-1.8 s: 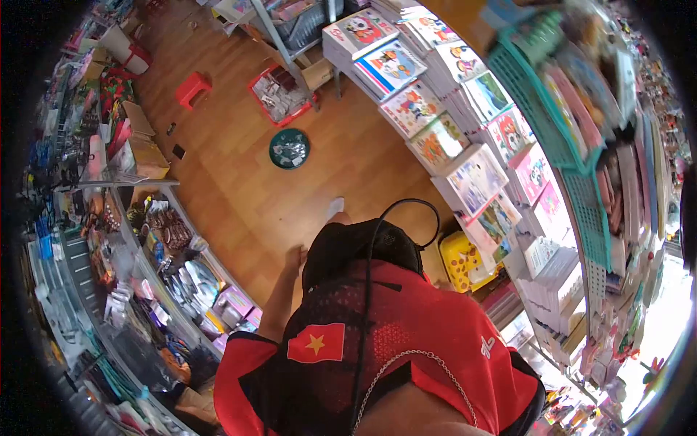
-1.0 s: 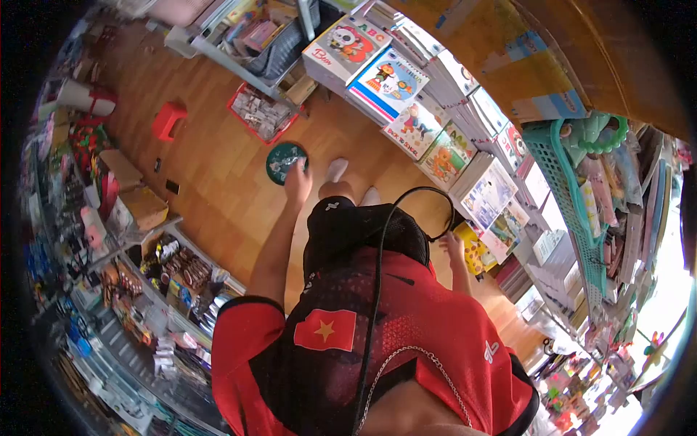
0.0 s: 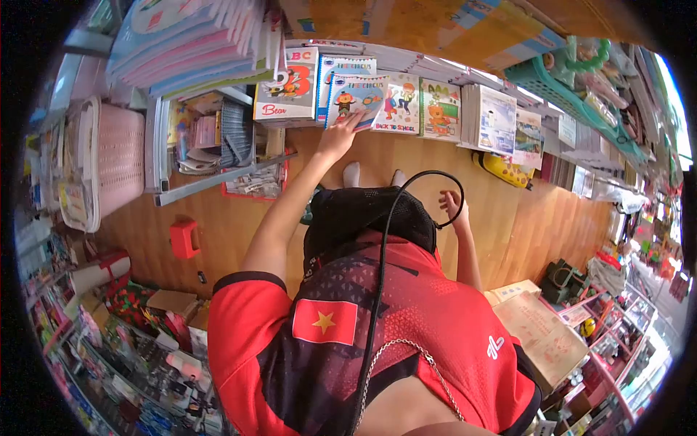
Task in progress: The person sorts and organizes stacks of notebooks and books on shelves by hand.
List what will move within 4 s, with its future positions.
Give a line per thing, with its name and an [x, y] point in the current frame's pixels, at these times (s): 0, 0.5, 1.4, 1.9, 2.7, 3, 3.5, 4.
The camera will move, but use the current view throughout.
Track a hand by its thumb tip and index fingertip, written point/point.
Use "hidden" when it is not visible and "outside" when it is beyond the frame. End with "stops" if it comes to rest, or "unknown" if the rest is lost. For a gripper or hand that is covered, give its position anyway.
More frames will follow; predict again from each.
blue circus-cover notebook: [357, 101] [426, 117] [360, 95] [360, 88] [359, 89] [358, 92] [355, 92] [353, 94]
left hand: [354, 130]/[361, 110] [399, 134]/[415, 116] [328, 133]/[325, 137] [339, 112]/[336, 115] [341, 103]/[339, 115] [349, 109]/[346, 119] stops
right hand: [448, 193]/[441, 193] [447, 128]/[421, 126] [371, 91]/[384, 88] [370, 103]/[380, 97] [387, 100]/[386, 107] [381, 100]/[376, 110] [373, 111]/[371, 114] [368, 108]/[367, 112]

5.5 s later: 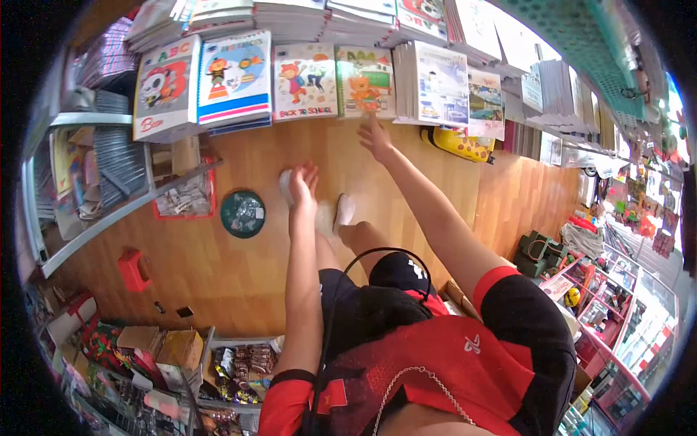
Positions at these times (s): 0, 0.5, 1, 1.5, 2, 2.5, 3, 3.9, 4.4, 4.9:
stack of pastel notebooks: [435, 85] [435, 85] [435, 85] [434, 85] [432, 82] [434, 82] [433, 84] [435, 99] [434, 112] [437, 115]
pale blue illustrated notebook: [442, 85] [442, 85] [442, 85] [442, 84] [440, 80] [440, 79] [441, 80] [441, 95] [439, 111] [442, 112]
left hand: [298, 166]/[302, 161] [323, 196]/[325, 190] [333, 164]/[338, 160] [338, 165]/[343, 162] [418, 117]/[387, 121] [424, 114]/[395, 110] [379, 128]/[392, 116] [390, 139]/[398, 130] [409, 122]/[390, 120] [435, 125]/[412, 113]
right hand: [370, 112]/[367, 119] [378, 103]/[364, 105] [459, 128]/[428, 116] [465, 125]/[436, 111] [454, 107]/[432, 109] [452, 104]/[430, 100] [470, 143]/[442, 133] [455, 134]/[434, 125] [447, 128]/[430, 124] [451, 128]/[437, 120]

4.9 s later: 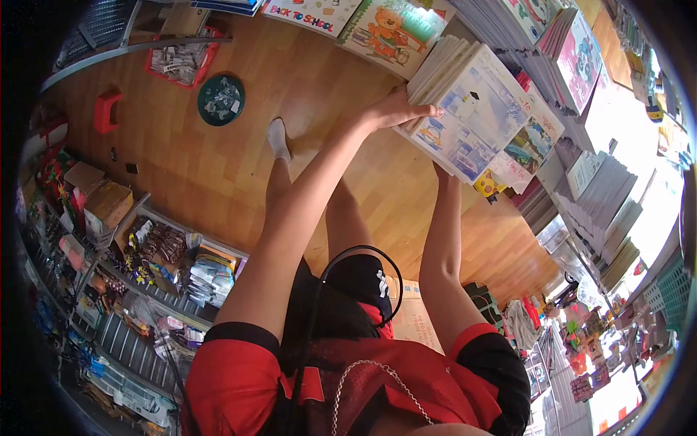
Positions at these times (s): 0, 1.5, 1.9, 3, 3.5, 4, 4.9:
stack of pastel notebooks: [462, 111] [417, 173] [332, 139] [287, 63] stops
pale blue illustrated notebook: [470, 113] [425, 180] [334, 140] [287, 62] stops
left hand: [446, 117]/[432, 88] [363, 184]/[366, 131] [272, 150]/[278, 119] [273, 70]/[270, 60] [287, 72]/[271, 53] [283, 64]/[270, 50] [291, 232]/[295, 222]
right hand: [470, 139]/[462, 120] [418, 206]/[414, 201] [349, 172]/[354, 170] [332, 79]/[329, 78] [373, 137]/[380, 129] [363, 312]/[372, 330] [355, 324]/[361, 330]

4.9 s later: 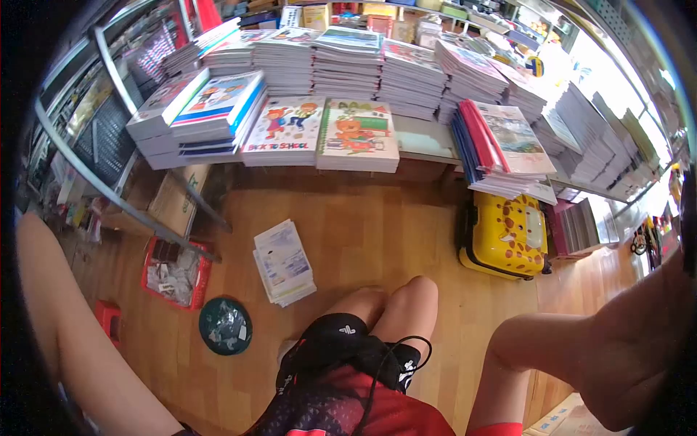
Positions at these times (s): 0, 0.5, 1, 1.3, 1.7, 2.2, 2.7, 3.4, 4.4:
pale blue illustrated notebook: [283, 258] [283, 258] [283, 258] [283, 258] [283, 258] [283, 258] [282, 261] [279, 256] [271, 150]
left hand: [335, 37]/[337, 39] [405, 78]/[399, 84] [292, 268]/[296, 266] [288, 338]/[289, 340] [303, 307]/[305, 310] [308, 266]/[307, 266] [283, 282]/[263, 282] [275, 277]/[266, 273] [109, 228]/[165, 213]
right hand: [615, 389]/[641, 363] [620, 403]/[637, 372] [458, 335]/[454, 338] [437, 343]/[431, 349] [453, 295]/[447, 301] [475, 286]/[470, 293] [433, 236]/[427, 238] [424, 176]/[417, 179] [568, 132]/[470, 199]

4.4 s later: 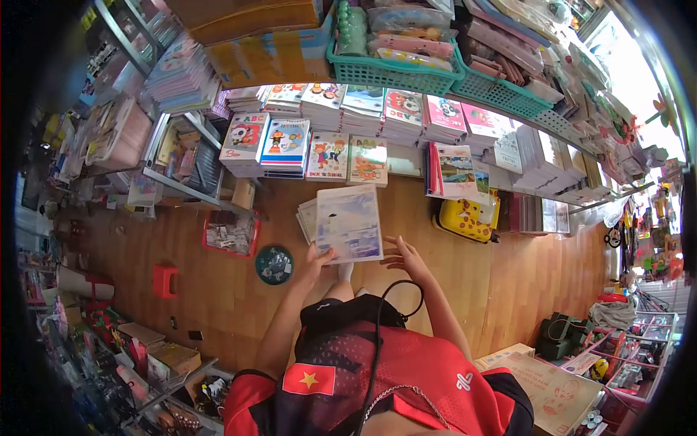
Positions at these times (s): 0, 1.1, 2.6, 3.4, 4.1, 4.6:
pale blue illustrated notebook: [348, 223] [396, 190] [404, 168] stops
pale green illustrated notebook: [310, 219] [310, 219] [310, 219] [316, 221] [315, 229] [367, 207]
left hand: [331, 250]/[328, 240] [376, 209]/[370, 199] [379, 207]/[381, 203] [320, 235]/[305, 237] [314, 248]/[307, 246] [356, 226]/[350, 221]
right hand: [398, 238]/[385, 240] [409, 202]/[410, 199] [411, 200]/[406, 204] [379, 212]/[376, 212] [352, 217]/[356, 216] [386, 217]/[387, 217]

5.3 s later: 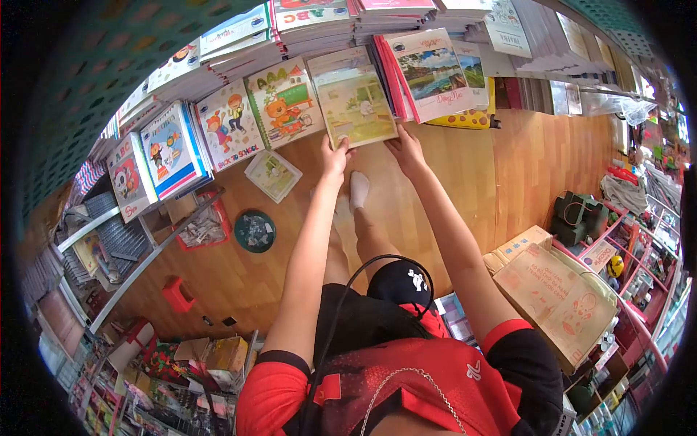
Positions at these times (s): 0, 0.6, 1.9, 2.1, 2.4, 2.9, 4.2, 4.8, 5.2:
pale green illustrated notebook: [274, 173] [274, 173] [274, 173] [274, 173] [274, 173] [273, 170] [310, 154] [348, 107] [345, 100]
left hand: [347, 137]/[340, 133] [345, 118]/[345, 119] [296, 207]/[290, 200] [292, 198]/[277, 182] [297, 182]/[285, 165] [296, 182]/[282, 171] [306, 182]/[297, 177] [363, 131]/[366, 120] [352, 124]/[351, 110]
right hand: [400, 124]/[392, 124] [404, 142]/[394, 137] [369, 137]/[367, 125] [353, 126]/[350, 111] [350, 126]/[349, 112] [350, 122]/[349, 112] [378, 142]/[374, 135] [383, 137]/[377, 132] [361, 128]/[361, 115]

